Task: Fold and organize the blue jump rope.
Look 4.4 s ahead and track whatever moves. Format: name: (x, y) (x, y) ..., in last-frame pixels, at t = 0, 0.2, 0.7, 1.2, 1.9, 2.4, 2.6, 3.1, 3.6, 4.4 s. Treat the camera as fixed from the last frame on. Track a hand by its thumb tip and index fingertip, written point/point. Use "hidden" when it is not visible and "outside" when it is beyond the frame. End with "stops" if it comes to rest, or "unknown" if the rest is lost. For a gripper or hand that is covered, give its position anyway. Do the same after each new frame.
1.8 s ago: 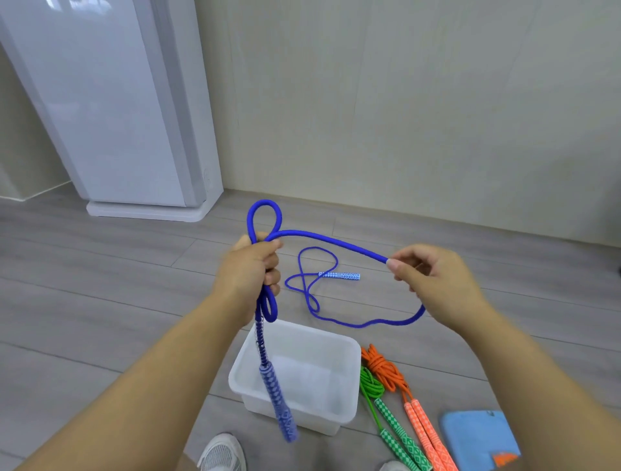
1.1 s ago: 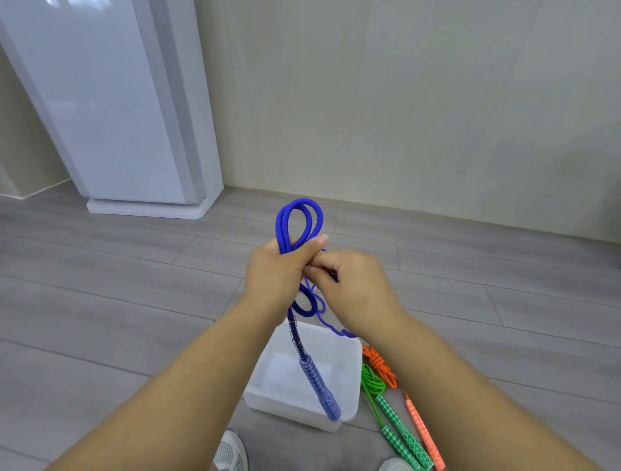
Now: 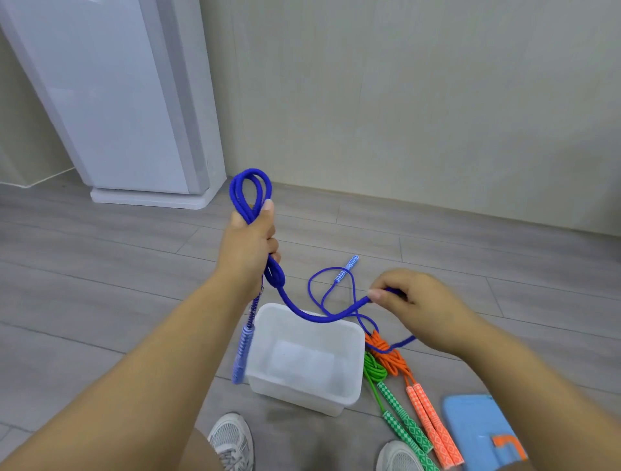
blue jump rope: (256, 221) (293, 230) (326, 253) (284, 247) (304, 236) (298, 246) (276, 244) (273, 225) (326, 246) (279, 235)
left hand: (271, 203)/(266, 216) (309, 211)/(305, 233) (341, 258)/(343, 256) (296, 239)/(305, 239) (338, 217)/(315, 244) (296, 204)/(299, 213) (272, 195)/(271, 208) (290, 208)/(276, 226) (342, 233)/(330, 255) (304, 219)/(299, 239)
right hand: (366, 291)/(370, 306) (348, 256)/(348, 271) (346, 221)/(347, 238) (411, 238)/(410, 243) (328, 245)/(328, 263) (340, 275)/(347, 299) (372, 287)/(372, 309) (369, 291)/(371, 310) (343, 239)/(344, 265) (418, 239)/(419, 250)

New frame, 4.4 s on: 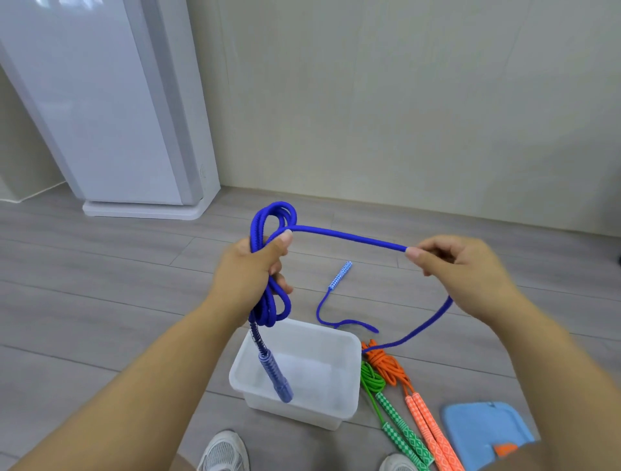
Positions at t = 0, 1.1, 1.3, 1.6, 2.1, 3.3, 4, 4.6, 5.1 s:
blue jump rope: (266, 249) (287, 249) (291, 256) (268, 259) (262, 236) (285, 257) (310, 260) (302, 262) (266, 253)
left hand: (290, 232)/(286, 253) (304, 222)/(305, 235) (296, 221)/(300, 234) (262, 202)/(260, 218) (288, 212)/(270, 236) (308, 252)/(299, 256) (341, 244)/(331, 259) (310, 226)/(316, 238) (262, 205)/(260, 222)
right hand: (407, 249)/(408, 261) (329, 269)/(322, 276) (336, 281)/(332, 299) (362, 312)/(360, 335) (347, 298)/(348, 320) (382, 253)/(382, 262) (340, 255)/(330, 255) (331, 266)/(328, 247) (346, 322)/(334, 334)

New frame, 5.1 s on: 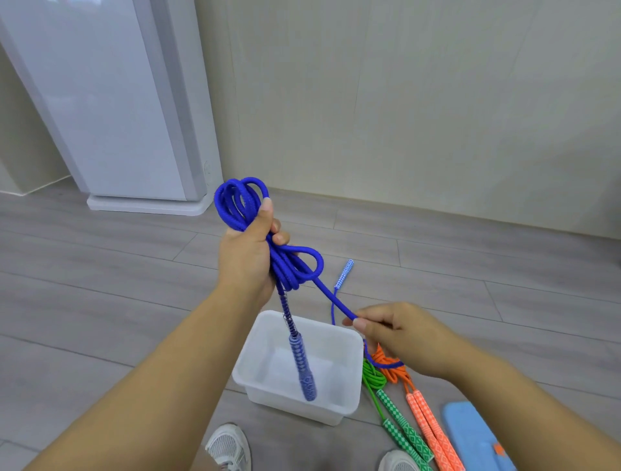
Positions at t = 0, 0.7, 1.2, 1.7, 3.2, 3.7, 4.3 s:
blue jump rope: (274, 249) (307, 248) (323, 266) (293, 246) (306, 258) (281, 252) (316, 261)
left hand: (271, 201)/(269, 217) (329, 243)/(316, 247) (334, 279)/(334, 269) (299, 254)/(297, 258) (311, 227)/(312, 236) (288, 214)/(283, 225) (344, 248)/(330, 259)
right hand: (351, 318)/(340, 329) (343, 270)/(337, 284) (334, 256)/(338, 256) (403, 255)/(404, 259) (365, 277)/(361, 286) (387, 307)/(399, 334) (345, 258)/(345, 270)

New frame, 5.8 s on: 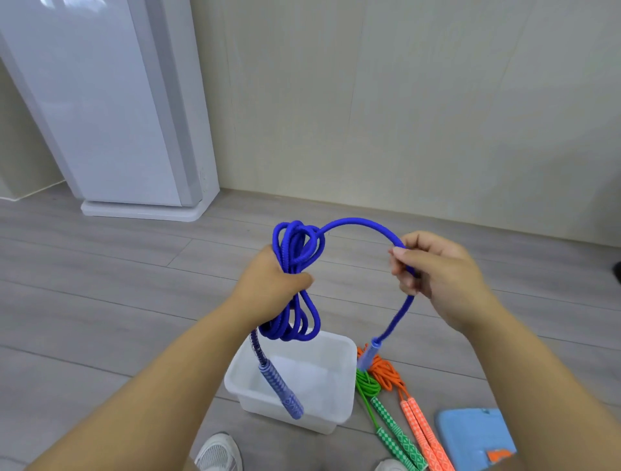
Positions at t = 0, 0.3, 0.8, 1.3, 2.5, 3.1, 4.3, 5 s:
blue jump rope: (293, 270) (311, 278) (329, 298) (330, 293) (275, 263) (259, 249) (357, 315) (337, 275)
left hand: (308, 276)/(292, 271) (325, 285)/(314, 274) (356, 328)/(333, 291) (352, 309)/(344, 301) (295, 232)/(284, 240) (275, 233)/(269, 241) (354, 315)/(366, 315) (363, 297)/(335, 251)
right hand: (392, 250)/(389, 255) (365, 247)/(358, 258) (355, 249)/(358, 253) (358, 251)/(358, 255) (390, 280)/(393, 298) (395, 302)/(396, 321) (347, 230)/(344, 241) (365, 272)/(372, 285)

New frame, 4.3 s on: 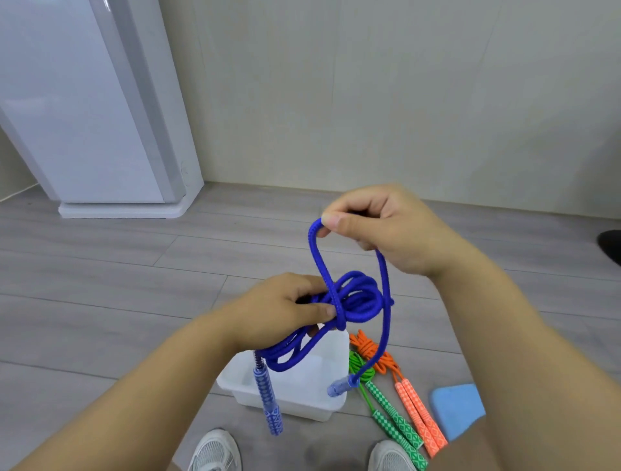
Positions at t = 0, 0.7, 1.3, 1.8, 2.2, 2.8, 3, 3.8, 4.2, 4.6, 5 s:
blue jump rope: (336, 307) (314, 266) (267, 243) (253, 246) (272, 242) (309, 289) (335, 308) (301, 249) (274, 242) (290, 249) (329, 303)
left hand: (335, 306)/(348, 305) (338, 289)/(309, 242) (291, 231)/(282, 230) (258, 204)/(257, 221) (298, 233)/(286, 237) (323, 291)/(324, 256) (329, 314)/(332, 274) (340, 266)/(328, 237) (306, 240)/(293, 233) (317, 254)/(313, 237) (354, 344)/(351, 300)
right hand: (320, 219)/(317, 230) (347, 261)/(352, 274) (317, 284)/(320, 305) (316, 304)/(324, 327) (330, 299)/(343, 315) (312, 271)/(308, 277) (319, 269)/(320, 272) (327, 271)/(319, 272) (324, 283)/(327, 300) (341, 291)/(328, 300) (324, 278)/(316, 281)

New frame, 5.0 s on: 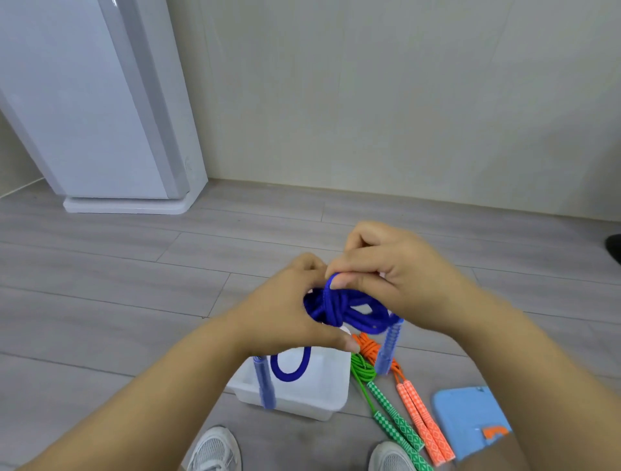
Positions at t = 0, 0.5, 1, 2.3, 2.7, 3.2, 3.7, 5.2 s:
blue jump rope: (334, 305) (323, 258) (285, 236) (259, 245) (267, 246) (266, 238) (270, 238) (274, 230)
left hand: (359, 347)/(356, 301) (344, 286)/(341, 232) (309, 226)/(299, 229) (270, 230)/(275, 239) (271, 231)/(278, 236) (276, 233)/(285, 231) (290, 236)/(293, 226) (300, 214)/(294, 227)
right hand: (330, 280)/(321, 282) (346, 258)/(361, 278) (331, 272)/(341, 307) (404, 218)/(378, 222) (403, 203)/(384, 210) (413, 193)/(402, 204) (428, 173)/(416, 200) (411, 194)/(412, 212)

